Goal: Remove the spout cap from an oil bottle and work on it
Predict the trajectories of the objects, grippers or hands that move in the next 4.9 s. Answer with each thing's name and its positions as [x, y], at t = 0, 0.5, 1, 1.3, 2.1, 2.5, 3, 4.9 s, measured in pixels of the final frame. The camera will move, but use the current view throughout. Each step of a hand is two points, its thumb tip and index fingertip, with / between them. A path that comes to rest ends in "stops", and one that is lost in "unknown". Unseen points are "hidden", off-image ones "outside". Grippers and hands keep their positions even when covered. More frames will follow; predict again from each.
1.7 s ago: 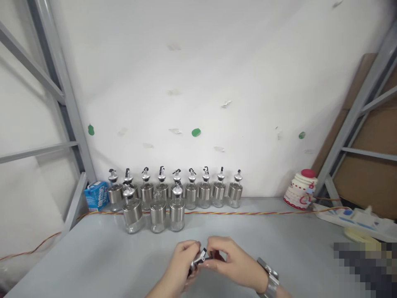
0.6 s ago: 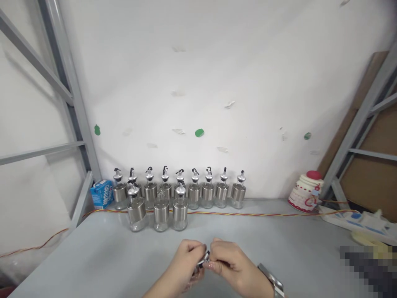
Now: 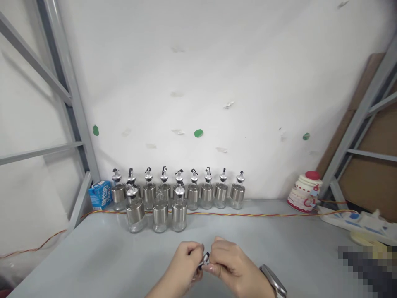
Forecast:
silver and black pour spout cap: [204, 260] [203, 260] [200, 258] [197, 250] [196, 248] [191, 249] [192, 253] [199, 264]
left hand: [210, 242]/[200, 262] [206, 238]/[202, 260] [201, 240]/[196, 261] [200, 245]/[200, 257] [198, 242]/[194, 256] [194, 241]/[190, 258] [194, 246]/[194, 258] unknown
right hand: [206, 266]/[218, 280] [205, 263]/[213, 266] [202, 270]/[212, 264] [203, 263]/[201, 238] [208, 259]/[208, 256] [205, 265]/[198, 240] [208, 258]/[199, 234] [217, 267]/[204, 240]

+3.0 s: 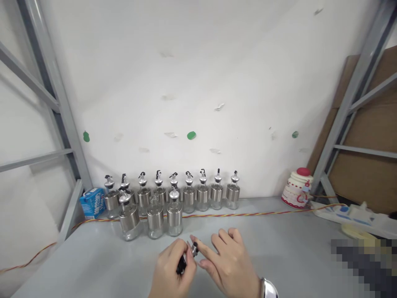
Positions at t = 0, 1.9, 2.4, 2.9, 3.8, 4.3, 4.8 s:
silver and black pour spout cap: [187, 257] [194, 269] [196, 270] [194, 262] [192, 251] [194, 249] [196, 250]
right hand: [203, 262]/[194, 238] [212, 270]/[198, 244] [213, 271]/[197, 245] [226, 222]/[217, 226] [199, 249]/[200, 237] [196, 257]/[191, 251] [198, 257]/[195, 256]

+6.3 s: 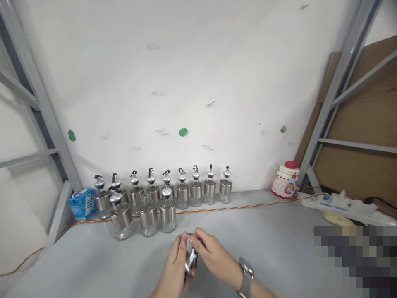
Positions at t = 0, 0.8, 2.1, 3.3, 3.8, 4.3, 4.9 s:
silver and black pour spout cap: [191, 262] [192, 250] [193, 260] [189, 251] [190, 253] [186, 243] [177, 236]
left hand: [187, 234]/[190, 237] [187, 240]/[190, 236] [189, 247]/[192, 233] [185, 238]/[187, 230] [190, 240]/[194, 235] [182, 231]/[182, 224] [184, 237]/[180, 220]
right hand: [192, 237]/[197, 250] [193, 259]/[194, 266] [199, 276]/[188, 264] [191, 238]/[198, 254] [192, 238]/[198, 256] [200, 236]/[195, 224] [207, 235]/[188, 220]

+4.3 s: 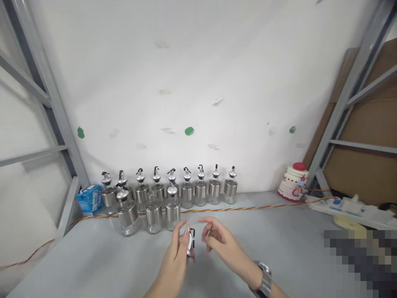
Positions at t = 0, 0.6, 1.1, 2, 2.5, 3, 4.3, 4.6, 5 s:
silver and black pour spout cap: [190, 242] [182, 235] [188, 239] [196, 240] [199, 250] [199, 246] stops
left hand: [187, 229]/[187, 222] [189, 235]/[185, 218] [195, 237]/[196, 223] [193, 240]/[186, 220] [190, 243]/[191, 240] [190, 237]/[194, 255] [196, 247]/[191, 253] [195, 249]/[188, 253] [197, 248]/[192, 246]
right hand: [205, 235]/[200, 223] [211, 234]/[193, 219] [189, 262]/[185, 238] [198, 244]/[194, 234] [200, 252]/[194, 243] [198, 251]/[194, 245] [202, 248]/[193, 234] [208, 248]/[193, 236] [209, 246]/[196, 230]

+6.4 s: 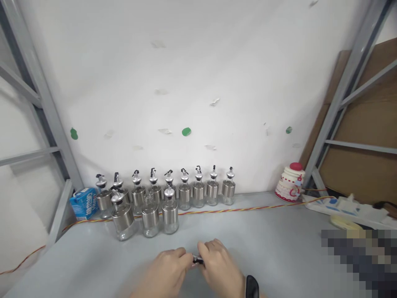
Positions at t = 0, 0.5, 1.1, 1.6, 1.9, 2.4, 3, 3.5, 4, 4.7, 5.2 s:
silver and black pour spout cap: [198, 261] [201, 260] [199, 260] [191, 267] [193, 270] [197, 262] [201, 253] stops
left hand: [186, 263]/[189, 274] [195, 263]/[190, 283] [192, 262]/[190, 276] [191, 274]/[187, 272] [189, 272]/[191, 287] [190, 261]/[192, 261] [194, 249]/[190, 266] [196, 247]/[191, 263] [198, 247]/[190, 264] [200, 248]/[191, 268] [197, 249]/[190, 268]
right hand: [205, 258]/[201, 259] [205, 257]/[202, 259] [204, 257]/[202, 257] [196, 252]/[197, 261] [195, 262]/[199, 264] [202, 258]/[202, 258] [204, 250]/[203, 254] [205, 246]/[202, 252] [207, 249]/[203, 255] stops

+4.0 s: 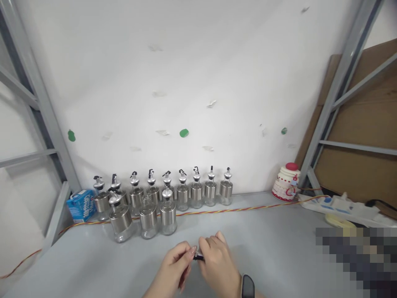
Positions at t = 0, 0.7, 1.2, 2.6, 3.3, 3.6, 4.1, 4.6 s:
silver and black pour spout cap: [198, 255] [200, 255] [200, 254] [201, 243] [200, 266] [199, 264] [199, 264] [203, 260]
left hand: [196, 247]/[189, 265] [198, 248]/[189, 268] [195, 249]/[189, 268] [187, 239]/[181, 222] [195, 259]/[196, 248] [194, 259]/[196, 247] [193, 257]/[196, 249] [197, 252]/[199, 253]
right hand: [205, 249]/[201, 255] [207, 251]/[202, 252] [204, 251]/[201, 253] [204, 253]/[200, 245] [196, 265]/[194, 270] [194, 263]/[193, 270] [195, 267]/[192, 271] [204, 274]/[202, 275]

